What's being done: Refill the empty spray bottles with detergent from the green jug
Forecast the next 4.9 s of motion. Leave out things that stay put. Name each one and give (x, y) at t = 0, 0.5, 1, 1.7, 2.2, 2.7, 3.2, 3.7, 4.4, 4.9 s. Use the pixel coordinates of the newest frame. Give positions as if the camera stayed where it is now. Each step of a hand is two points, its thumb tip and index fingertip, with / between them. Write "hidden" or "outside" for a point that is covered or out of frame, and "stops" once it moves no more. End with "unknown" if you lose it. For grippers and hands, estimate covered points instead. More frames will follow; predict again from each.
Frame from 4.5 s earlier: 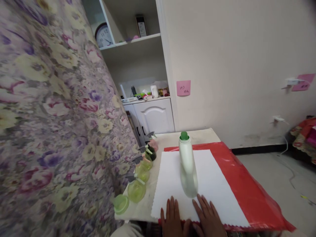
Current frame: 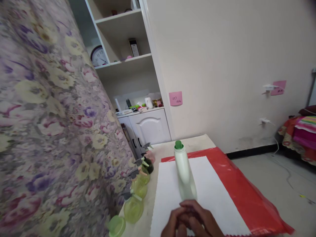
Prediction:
yellow-green spray bottle body: (133, 209) (133, 209) (133, 209) (133, 209) (133, 209) (139, 209) (198, 230) (204, 234) stops
grey trigger spray head with tube: (130, 194) (130, 194) (130, 194) (130, 194) (130, 194) (133, 195) (182, 201) (189, 198) (189, 200) (190, 200)

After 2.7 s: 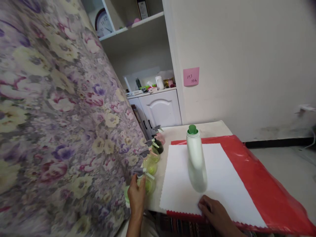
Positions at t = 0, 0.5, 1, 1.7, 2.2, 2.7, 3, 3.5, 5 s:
yellow-green spray bottle body: (148, 185) (211, 220) (219, 228) (221, 228) (221, 227) (224, 222) (226, 226) (215, 221) (213, 203)
grey trigger spray head with tube: (142, 172) (195, 191) (204, 189) (204, 193) (204, 193) (205, 193) (204, 191) (191, 174) (178, 152)
left hand: (144, 176)/(139, 174) (202, 198)/(197, 194) (202, 201)/(207, 199) (204, 206)/(205, 198) unknown
right hand: (199, 204)/(202, 211) outside/(198, 195) outside/(200, 202) outside/(202, 200) (218, 227)/(201, 202) (222, 236)/(205, 197) outside/(206, 198) outside/(206, 197) (214, 217)/(214, 191)

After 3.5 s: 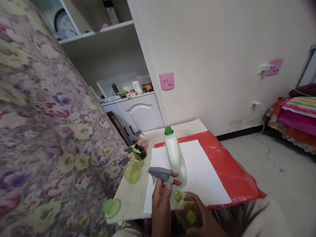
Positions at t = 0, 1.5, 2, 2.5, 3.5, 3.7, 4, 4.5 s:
pale green detergent jug: (174, 155) (174, 155) (174, 155) (174, 155) (171, 158) (171, 158) (174, 153) (208, 157)
yellow-green spray bottle body: (188, 212) (192, 198) (187, 199) (182, 201) (162, 185) (162, 185) (163, 186) (171, 178)
grey trigger spray head with tube: (161, 174) (160, 156) stops
left hand: (171, 181)/(172, 174) (161, 163)/(160, 160) (160, 158)/(161, 154) (173, 201)/(170, 185) (165, 192)/(155, 176) (165, 192)/(156, 176) (165, 192)/(156, 177) (174, 185)/(163, 169)
right hand: outside/(184, 193) (193, 209)/(193, 186) unknown

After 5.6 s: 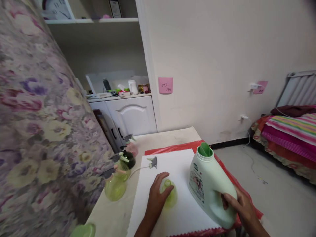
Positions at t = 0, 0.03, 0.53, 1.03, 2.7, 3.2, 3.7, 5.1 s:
left hand: (171, 186)/(169, 177) (171, 185)/(170, 177) (171, 186)/(172, 181) (170, 186)/(172, 181) (171, 188)/(172, 182) stops
right hand: (224, 194)/(228, 205) (224, 194)/(227, 205) (226, 192)/(229, 177) (216, 180)/(219, 163) (208, 189)/(201, 171) unknown

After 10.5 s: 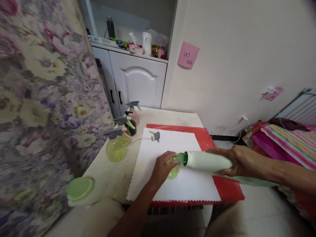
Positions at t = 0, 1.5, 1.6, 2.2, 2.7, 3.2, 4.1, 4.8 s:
pale green detergent jug: (222, 165) (221, 164) (222, 164) (222, 165) (221, 165) (221, 165) (222, 165) (225, 173)

